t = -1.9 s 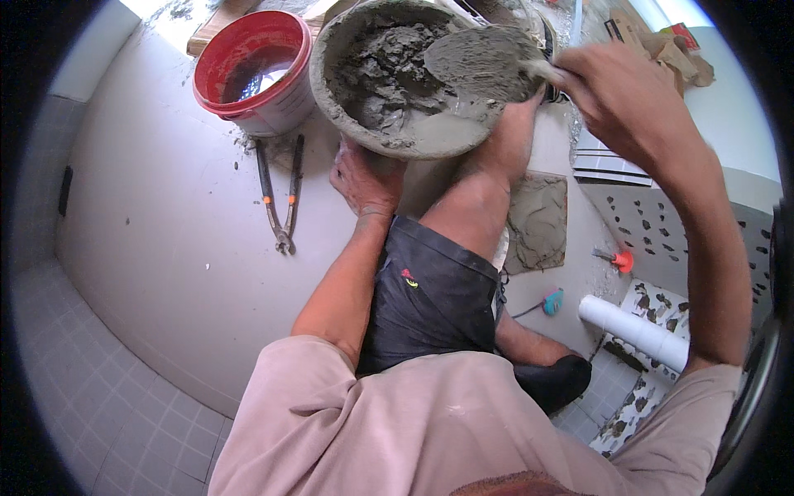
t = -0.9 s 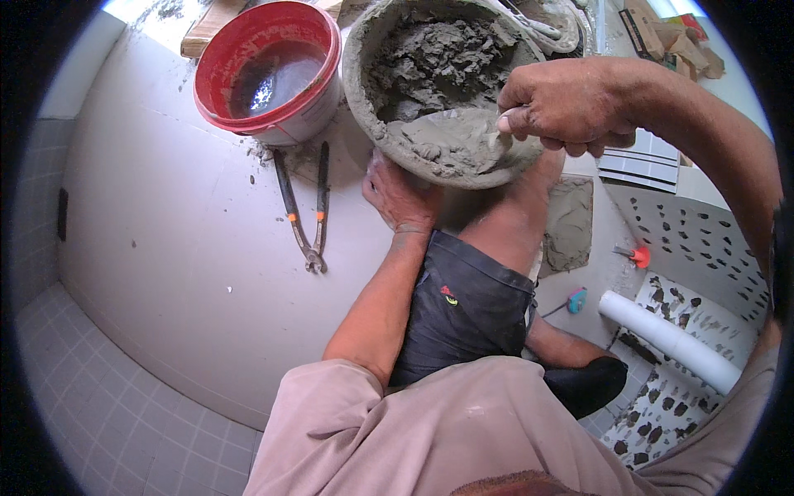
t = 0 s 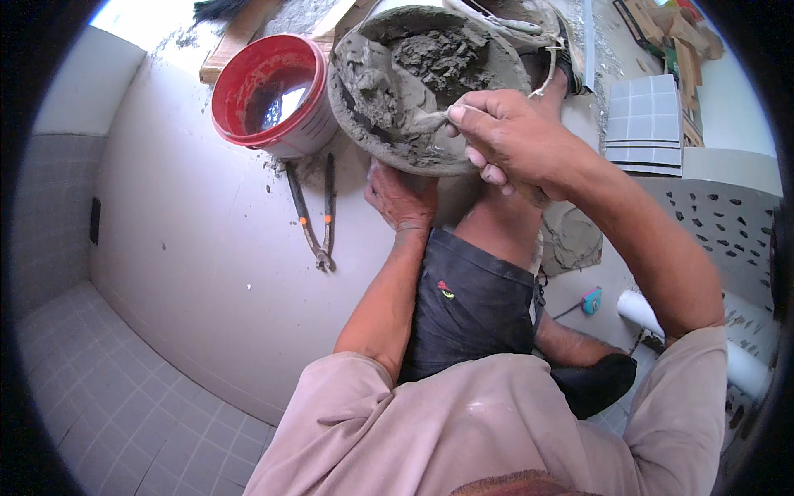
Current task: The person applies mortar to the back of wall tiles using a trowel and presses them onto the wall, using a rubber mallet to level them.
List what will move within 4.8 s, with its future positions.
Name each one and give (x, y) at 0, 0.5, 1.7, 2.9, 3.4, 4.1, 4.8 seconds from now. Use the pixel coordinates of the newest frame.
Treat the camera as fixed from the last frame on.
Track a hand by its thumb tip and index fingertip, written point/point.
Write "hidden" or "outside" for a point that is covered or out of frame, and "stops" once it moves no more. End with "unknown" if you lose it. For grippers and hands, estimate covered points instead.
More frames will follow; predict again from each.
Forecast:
wooden-handled trowel: (419, 117) (632, 216) (596, 246) (590, 262) (590, 240) (578, 289) (588, 272)
left hand: (437, 173)/(383, 150) (413, 162)/(371, 156) (407, 153)/(372, 154) (411, 154)/(367, 152) (420, 156)/(375, 151) (405, 153)/(367, 150) (409, 155)/(365, 149)
right hand: (453, 113)/(456, 139) (627, 249)/(626, 240) (588, 261)/(599, 254) (611, 269)/(606, 282) (605, 244)/(603, 255) (594, 301)/(595, 300) (602, 284)/(589, 290)

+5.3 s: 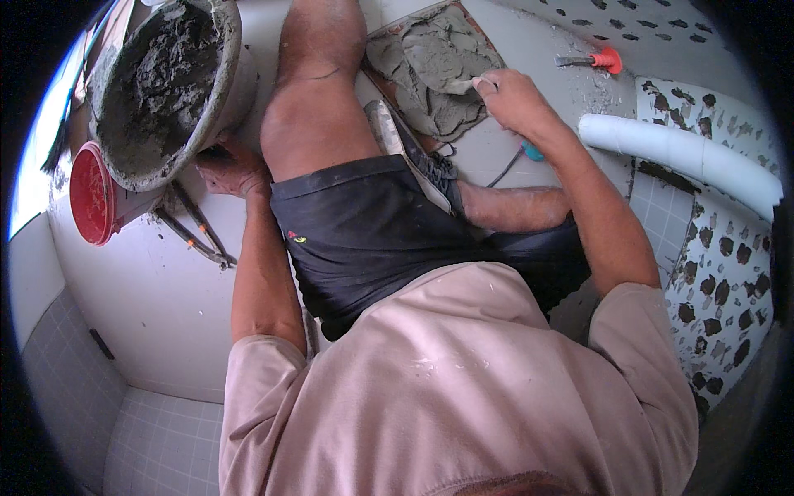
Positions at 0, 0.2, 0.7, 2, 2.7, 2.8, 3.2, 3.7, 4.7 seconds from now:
wooden-handled trowel: (457, 82) (493, 54) (444, 71) (513, 119) (511, 128) (528, 107) (485, 61) (397, 39) (224, 54)
left hand: (225, 132)/(206, 147) (227, 129)/(204, 147) (230, 125)/(205, 147) (224, 125)/(202, 150) (224, 129)/(196, 152) (225, 126)/(199, 148) (227, 122)/(204, 144) (234, 121)/(206, 140) (216, 132)/(189, 144)
right hand: (480, 79)/(483, 90) (511, 63)/(516, 62) (461, 65)/(472, 85) (536, 122)/(540, 133) (534, 146)/(538, 135) (544, 126)/(551, 126) (503, 66)/(510, 73) (471, 59)/(463, 46) (530, 156)/(531, 152)

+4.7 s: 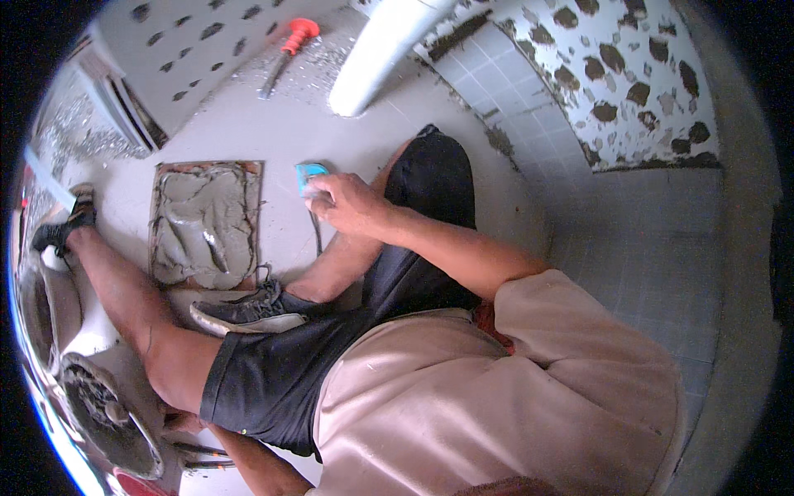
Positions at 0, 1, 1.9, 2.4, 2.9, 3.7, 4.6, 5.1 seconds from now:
square wall tile with mortar: (206, 224) (206, 224) (206, 224) (206, 224) (206, 224) (209, 221) (227, 219) (237, 224)
left hand: (161, 399)/(158, 416) (117, 232)/(116, 247) (173, 414)/(181, 395) (173, 405)/(174, 397) (167, 394)/(153, 393) (144, 240)/(145, 242) (161, 226)/(165, 240) (178, 272)/(180, 263)
right hand: (310, 204)/(312, 195) (281, 220)/(285, 222) (301, 200)/(293, 201) (307, 197)/(301, 196) (306, 199)/(301, 199) (272, 235)/(272, 223) (295, 201)/(280, 201) (319, 197)/(294, 190)

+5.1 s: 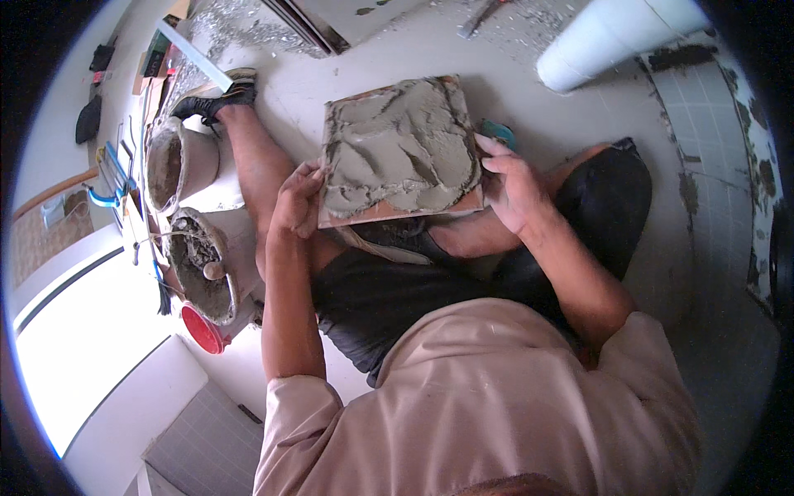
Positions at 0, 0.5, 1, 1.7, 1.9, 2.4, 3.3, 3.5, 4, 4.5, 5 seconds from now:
square wall tile with mortar: (401, 149) (520, 211) (640, 213) (658, 95) (651, 48) (640, 20) (652, 19) (657, 25) (671, 34) (668, 27) (668, 27)
left hand: (325, 173)/(331, 164) (396, 240)/(399, 209) (627, 207)/(615, 173) (687, 90)/(684, 90) (666, 43)/(658, 46) outside unknown
right hand: (490, 161)/(469, 140) (610, 265)/(588, 216) (681, 273)/(675, 248) (671, 167)/(666, 156) (650, 101)/(645, 93) (638, 58)/(627, 40) (632, 53)/(624, 39) (637, 58)/(627, 45) (588, 73)/(581, 63) (599, 72)/(584, 63) (617, 85)/(608, 79)

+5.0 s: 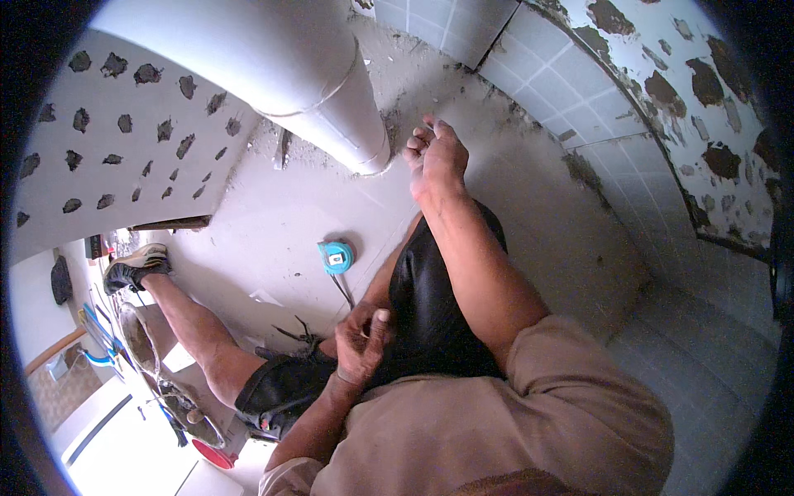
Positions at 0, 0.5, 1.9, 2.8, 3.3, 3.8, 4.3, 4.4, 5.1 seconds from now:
square wall tile with mortar: (440, 22) (440, 22) (476, 19) (468, 17) (459, 15) (465, 21) (454, 39) (454, 39) hidden
left hand: (388, 311)/(383, 317) (405, 305)/(391, 314) (448, 58)/(462, 51) (450, 24)/(441, 40) outside outside (350, 256)/(343, 271) (337, 299)/(333, 298) (353, 324)/(350, 321)
right hand: (437, 122)/(427, 120) (501, 83)/(495, 77) outside (544, 6)/(557, 9) (534, 189)/(532, 161) (534, 190)/(534, 164) (539, 185)/(540, 163) (544, 183)/(548, 161) (356, 233)/(343, 215)

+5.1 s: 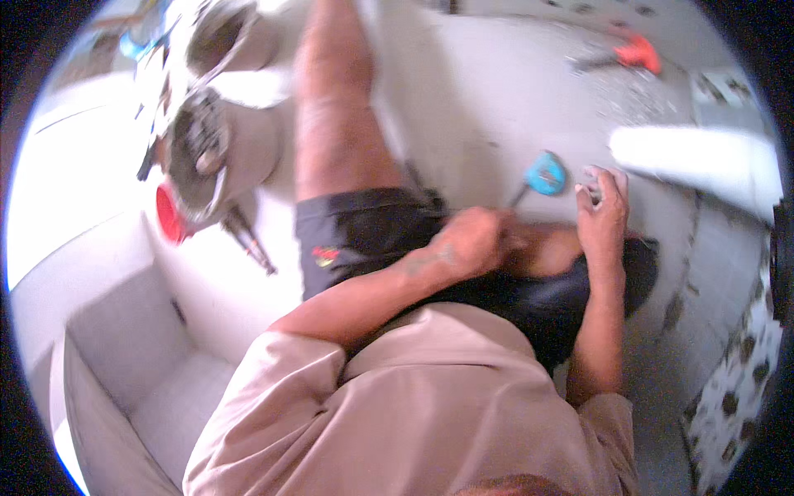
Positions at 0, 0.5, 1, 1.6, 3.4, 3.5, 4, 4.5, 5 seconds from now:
gray bucket of mortar: (216, 151) (216, 151) (216, 151) (216, 151) (214, 142) (212, 143) (229, 130) (239, 134) (239, 134)
left hand: (513, 241)/(506, 233) (266, 200)/(266, 192) (317, 206)/(308, 190) (322, 184)/(306, 165) (204, 191)/(213, 164) (206, 190)/(216, 161) (262, 182)/(273, 162) (269, 241)/(249, 234) (318, 341)/(318, 356)
right hand: (587, 190)/(594, 168) (562, 186)/(567, 152) (566, 185)/(576, 158) (570, 184)/(579, 161) (591, 165)/(595, 154) (591, 165)/(595, 154) (606, 164)/(609, 154) (580, 173)/(588, 165) (586, 163)/(597, 156)

